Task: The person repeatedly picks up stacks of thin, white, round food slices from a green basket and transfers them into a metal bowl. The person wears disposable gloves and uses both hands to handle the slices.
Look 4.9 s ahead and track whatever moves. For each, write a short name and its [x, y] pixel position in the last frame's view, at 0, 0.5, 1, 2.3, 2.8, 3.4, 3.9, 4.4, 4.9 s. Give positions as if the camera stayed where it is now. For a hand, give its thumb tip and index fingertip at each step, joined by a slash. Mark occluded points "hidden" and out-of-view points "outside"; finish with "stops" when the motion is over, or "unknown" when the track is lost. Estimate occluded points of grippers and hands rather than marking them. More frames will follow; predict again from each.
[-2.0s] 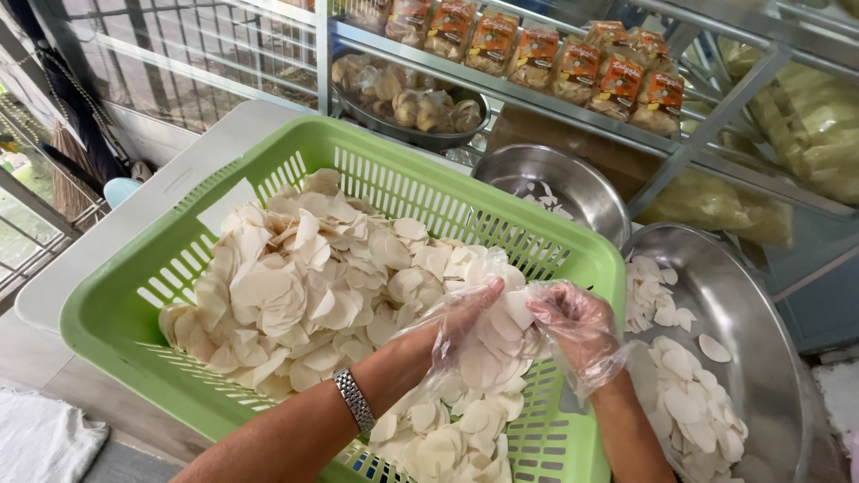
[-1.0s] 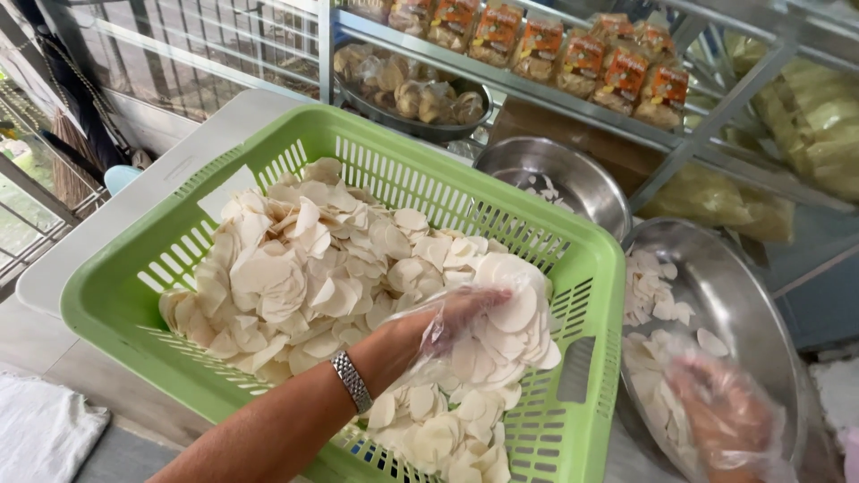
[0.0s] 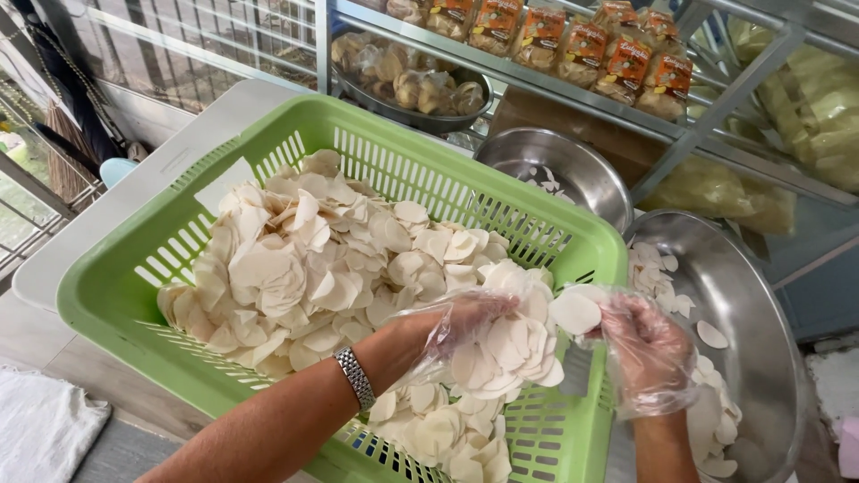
handful of white round slices: [507, 335] [508, 345] [509, 336] [520, 341] [508, 343] [497, 322] [488, 320] [486, 327] [501, 333]
thin white round slice: hidden [539, 303] [709, 344] hidden hidden hidden hidden hidden hidden
left hand: [519, 300]/[525, 329] [531, 318]/[522, 337] [525, 306]/[526, 324] [523, 285]/[538, 325] [519, 293]/[539, 323] [489, 275]/[516, 279] [472, 266]/[515, 294] [480, 276]/[517, 302] [528, 286]/[508, 301]
right hand: [610, 310]/[605, 301] [550, 323]/[554, 317] [723, 343]/[693, 355] [729, 391]/[740, 385] [540, 354]/[565, 315] [671, 157]/[673, 165] [530, 302]/[527, 291] [500, 343]/[510, 323] [542, 307]/[546, 295]

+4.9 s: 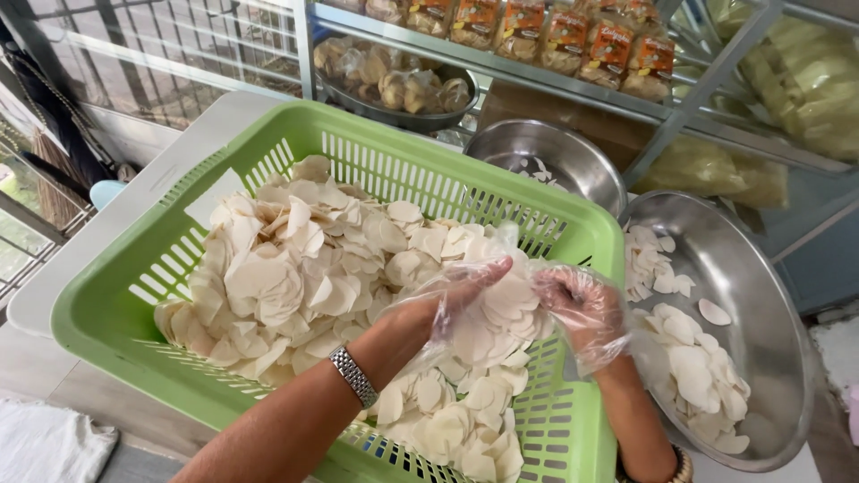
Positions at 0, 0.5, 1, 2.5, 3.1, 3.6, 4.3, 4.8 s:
handful of white round slices: [499, 311] [492, 301] [493, 296] [498, 301] [493, 288] [499, 299] [498, 316] [509, 303]
thin white round slice: hidden [518, 287] [515, 287] [529, 279] [649, 221] hidden hidden hidden
left hand: [521, 263]/[504, 282] [535, 273]/[516, 282] [510, 271]/[510, 278] [510, 279]/[510, 285] [497, 281]/[486, 282] [509, 284]/[486, 301] [512, 296]/[498, 309] [502, 263]/[518, 282]
right hand: [537, 285]/[539, 273] [527, 289]/[525, 262] [531, 293]/[530, 272] [534, 277]/[542, 291] [660, 233]/[671, 234] [685, 252]/[667, 222] [598, 323]/[569, 298] [704, 246]/[708, 242]

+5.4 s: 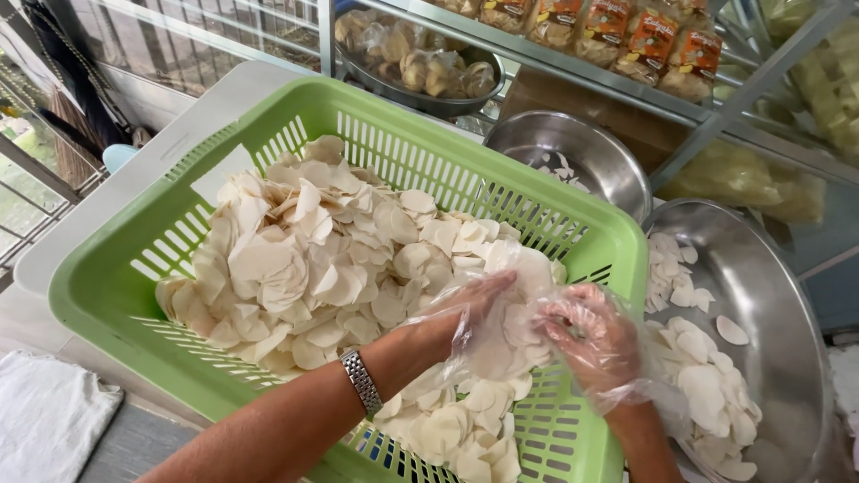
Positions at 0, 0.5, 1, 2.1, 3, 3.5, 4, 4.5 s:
handful of white round slices: [510, 315] [517, 326] [517, 343] [531, 315] [520, 319] [519, 319] [522, 312] [514, 332]
left hand: [513, 274]/[524, 278] [504, 296]/[525, 291] [521, 319]/[516, 312] [531, 249]/[555, 277] [539, 269]/[508, 282] [549, 273]/[527, 278] [511, 249]/[559, 289] [528, 291]/[539, 309]
right hand: [535, 321]/[549, 301] [722, 270]/[737, 263] [690, 316]/[621, 292] [576, 286]/[586, 273] [556, 310]/[556, 302] [584, 282]/[586, 285] [766, 375]/[813, 386] [537, 363]/[558, 324]

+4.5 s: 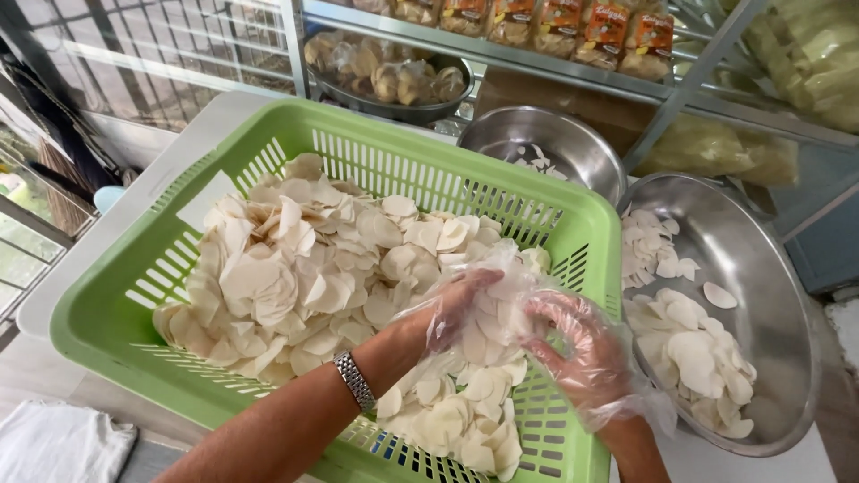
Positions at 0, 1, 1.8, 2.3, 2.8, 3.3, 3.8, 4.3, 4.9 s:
handful of white round slices: [497, 311] [499, 310] [500, 299] [487, 298] [483, 311] [486, 321] [487, 303] [481, 292] [479, 295]
left hand: [504, 271]/[518, 288] [482, 257]/[509, 273] [474, 252]/[510, 254] [474, 254]/[491, 268] [487, 268]/[502, 285] [495, 285]/[482, 302] [495, 295]/[472, 285] [486, 278]/[470, 276] [491, 275]/[490, 274]
right hand: [522, 338]/[535, 299] [555, 283]/[557, 260] [678, 229]/[689, 218] [635, 323]/[596, 262] [516, 342]/[513, 305] [535, 317]/[539, 298] [557, 303]/[555, 304] [702, 251]/[706, 238] [519, 316]/[514, 293]

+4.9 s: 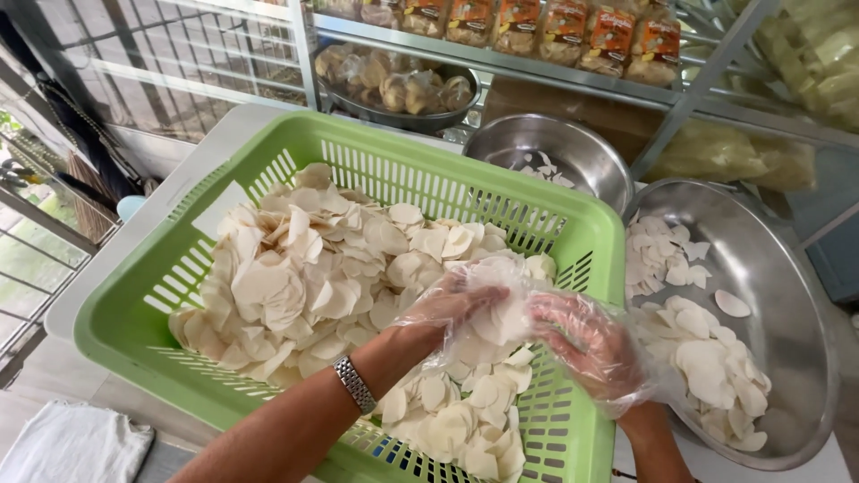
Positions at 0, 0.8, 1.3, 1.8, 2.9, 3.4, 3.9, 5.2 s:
thin white round slice: hidden [527, 306] [762, 330] hidden hidden hidden hidden hidden
left hand: [509, 292]/[507, 289] [509, 293]/[510, 302] [494, 253]/[480, 270] [481, 241]/[499, 267] [528, 253]/[516, 272] [471, 233]/[519, 280] [494, 233]/[532, 277] [508, 266]/[501, 270]
right hand: [538, 335]/[533, 311] [551, 317]/[545, 304] [776, 339]/[774, 342] [710, 401]/[666, 348] [568, 298]/[574, 287] [735, 310]/[750, 300] [506, 309]/[506, 292] [509, 326]/[513, 317]

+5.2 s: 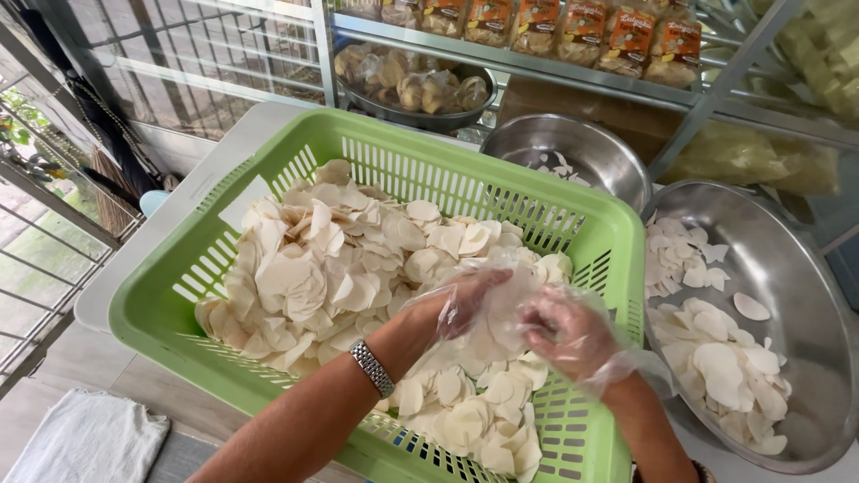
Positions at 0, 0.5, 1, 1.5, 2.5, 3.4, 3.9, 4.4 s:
handful of white round slices: [502, 309] [498, 298] [497, 308] [490, 323] [490, 325] [508, 310] [505, 317] [506, 322]
left hand: [518, 270]/[510, 274] [486, 254]/[500, 265] [503, 257]/[512, 270] [497, 257]/[529, 281] [497, 254]/[516, 281] [509, 271]/[510, 283] [499, 277]/[513, 294] [502, 239]/[543, 287]
right hand: [518, 329]/[523, 320] [660, 160]/[666, 167] [512, 262]/[511, 247] [500, 299]/[499, 281] [495, 300]/[497, 281] [713, 314]/[720, 304] [723, 224]/[716, 225] [505, 320]/[508, 281]

